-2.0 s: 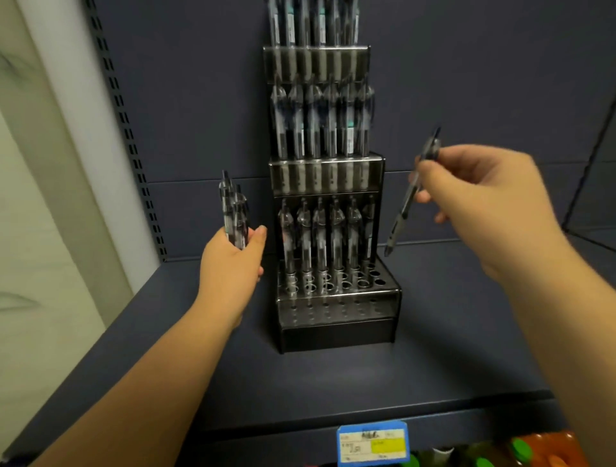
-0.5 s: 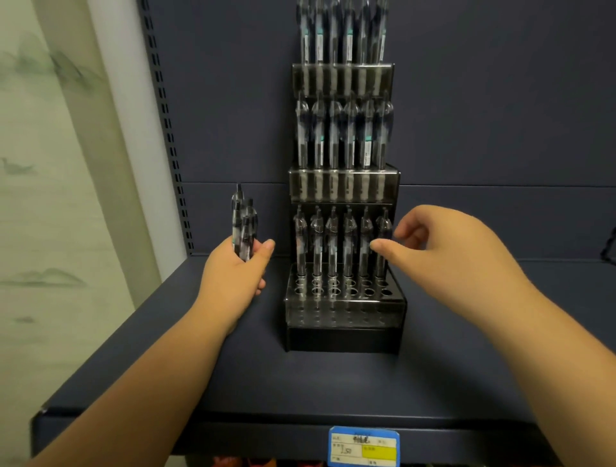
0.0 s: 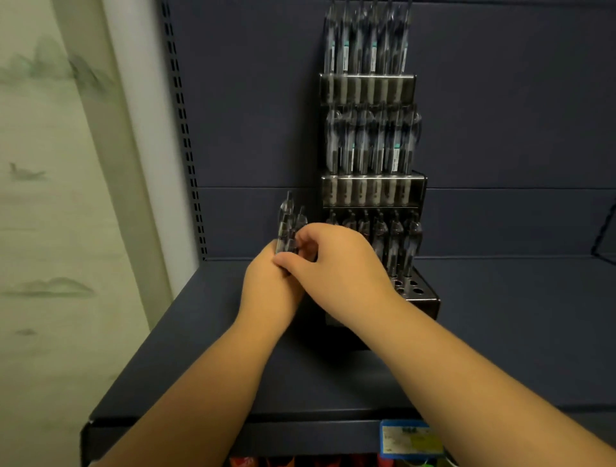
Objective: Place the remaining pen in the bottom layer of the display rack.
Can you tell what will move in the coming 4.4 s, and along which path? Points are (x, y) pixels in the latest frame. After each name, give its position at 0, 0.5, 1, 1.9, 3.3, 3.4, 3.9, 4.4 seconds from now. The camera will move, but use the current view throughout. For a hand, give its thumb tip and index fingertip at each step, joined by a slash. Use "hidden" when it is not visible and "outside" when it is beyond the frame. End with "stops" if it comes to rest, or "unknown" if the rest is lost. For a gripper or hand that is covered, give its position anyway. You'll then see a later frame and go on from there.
clear black gel pen: hidden (297, 241) (352, 215) (338, 255) hidden hidden (332, 257) (332, 257)
clear black gel pen: hidden hidden hidden hidden (293, 219) (295, 216) (402, 177) (356, 246)
left hand: (299, 264)/(305, 248) (313, 247)/(311, 250) (311, 248)/(305, 261) (303, 244)/(299, 251) (305, 245)/(299, 251) (307, 247)/(300, 254) (296, 241)/(287, 260) (296, 244)/(292, 261)
right hand: (274, 252)/(291, 255) (294, 221)/(304, 241) (356, 171)/(372, 190) (323, 242)/(344, 250) (280, 211)/(303, 239) (287, 198)/(306, 227) (407, 147)/(402, 171) (345, 219)/(365, 240)

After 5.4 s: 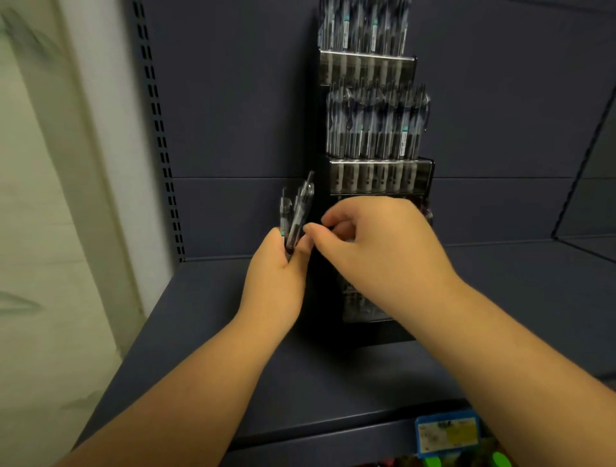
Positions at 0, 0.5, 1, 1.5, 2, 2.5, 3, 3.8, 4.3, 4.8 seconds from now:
clear black gel pen: (300, 214) (377, 152) (414, 203) (385, 236) (382, 245) hidden hidden (380, 245) stops
clear black gel pen: hidden hidden hidden hidden hidden hidden (300, 221) (428, 219) (400, 244) (399, 247)
clear black gel pen: hidden hidden hidden hidden hidden hidden (288, 218) (275, 232) (268, 234) (275, 234)
left hand: (309, 230)/(304, 246) (312, 234)/(309, 250) (303, 227)/(290, 251) (307, 235)/(294, 254) (310, 236)/(298, 255) (314, 232)/(310, 247) (315, 235)/(321, 226) (299, 242)/(287, 263) (296, 242)/(285, 263) (303, 246)/(289, 263)
right hand: (306, 221)/(316, 223) (391, 118)/(385, 136) (417, 179)/(420, 202) (377, 220)/(394, 232) (376, 237)/(399, 255) (349, 214)/(352, 201) (296, 225)/(294, 223) (432, 199)/(439, 207) (391, 234)/(403, 236) (394, 236)/(399, 227)

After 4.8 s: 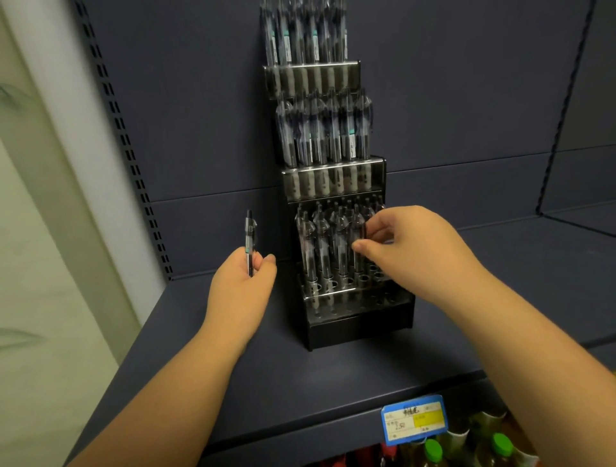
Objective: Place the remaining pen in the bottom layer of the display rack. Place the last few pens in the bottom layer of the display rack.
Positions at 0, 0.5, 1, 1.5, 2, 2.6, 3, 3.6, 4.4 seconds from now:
clear black gel pen: (250, 245) (258, 238) (344, 164) (382, 210) (382, 223) (374, 242) (378, 239) hidden hidden
left hand: (271, 255)/(258, 273) (272, 259)/(283, 271) (282, 265)/(270, 274) (278, 279)/(273, 259) (270, 287)/(273, 274) (269, 292)/(268, 278) (255, 241)/(248, 229) (605, 229)/(583, 196) outside
right hand: (353, 236)/(359, 226) (246, 244)/(251, 227) (338, 142)/(334, 152) (375, 193)/(381, 202) (369, 206)/(383, 215) (363, 248)/(381, 256) (470, 242)/(473, 228) outside outside

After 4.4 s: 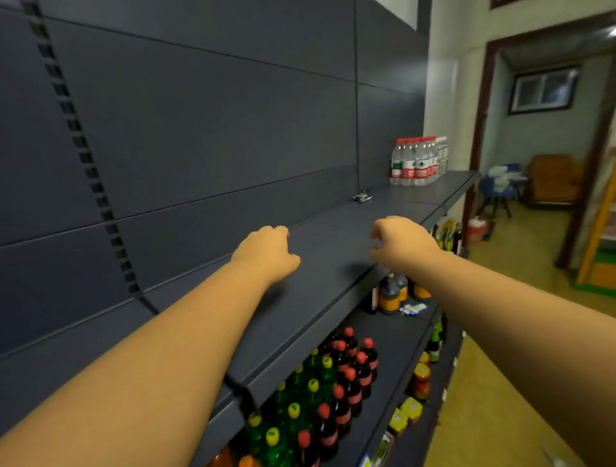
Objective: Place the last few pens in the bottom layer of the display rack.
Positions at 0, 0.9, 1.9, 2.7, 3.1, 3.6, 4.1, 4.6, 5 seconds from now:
bunch of gel pens: (362, 197) (362, 197) (362, 197) (364, 199) (367, 201) (370, 190) (357, 176) (345, 183) (346, 261)
left hand: (291, 255)/(283, 238) (383, 209)/(371, 202) (376, 197)/(365, 192) (372, 199)/(358, 197) (371, 202)/(362, 198) (373, 194)/(372, 193) (367, 184)/(365, 186) (356, 196)/(357, 198) (354, 283)/(365, 287)
right hand: (370, 248)/(374, 236) (426, 202)/(425, 199) (399, 184)/(398, 182) (395, 183)/(393, 183) (394, 184)/(392, 184) (397, 181)/(397, 182) (382, 184)/(381, 186) (355, 198)/(356, 202) (327, 238)/(322, 242)

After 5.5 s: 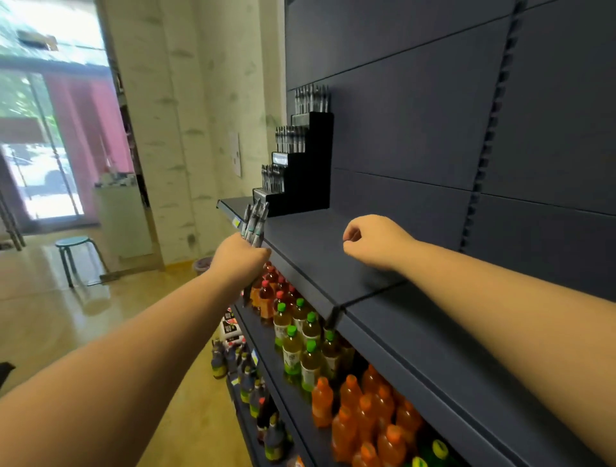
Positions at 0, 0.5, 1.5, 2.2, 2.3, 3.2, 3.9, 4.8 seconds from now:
bunch of gel pens: (253, 225) (200, 211) (215, 175) (254, 164) (258, 169) (274, 170) (274, 170) (266, 173)
clear black gel pen: hidden hidden hidden (255, 161) (248, 160) (278, 171) (279, 186) (263, 178)
left hand: (265, 252)/(258, 254) (210, 232)/(208, 236) (221, 186)/(220, 188) (258, 174)/(256, 173) (261, 179)/(258, 179) (280, 180)/(273, 179) (280, 180)/(273, 181) (266, 182)/(265, 183)
right hand: (349, 242)/(344, 243) (277, 223)/(278, 225) (209, 177)/(219, 176) (246, 157)/(247, 162) (248, 152)/(249, 158) (276, 160)/(277, 166) (275, 178)/(276, 183) (249, 165)/(255, 164)

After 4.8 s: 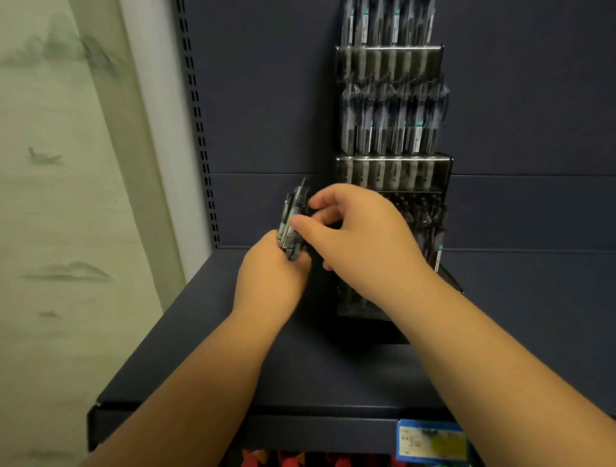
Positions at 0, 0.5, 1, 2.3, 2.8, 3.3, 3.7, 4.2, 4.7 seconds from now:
bunch of gel pens: (293, 223) (300, 224) (283, 224) (283, 228) (291, 209) (301, 227) (284, 226) stops
clear black gel pen: hidden (310, 210) (363, 170) (351, 254) stops
clear black gel pen: hidden hidden hidden hidden hidden (314, 207) (430, 172) (386, 236) (371, 253)
left hand: (300, 249)/(300, 254) (300, 242)/(296, 246) (297, 237)/(293, 248) (305, 233)/(303, 239) (294, 236)/(300, 253) (315, 237)/(307, 249) (300, 232)/(295, 250) stops
right hand: (289, 215)/(303, 207) (292, 214)/(317, 223) (369, 136)/(373, 146) (337, 246)/(349, 253) (258, 218)/(287, 220) (314, 168)/(325, 198) (451, 121)/(451, 157) (381, 196)/(397, 219) (356, 235)/(373, 243)

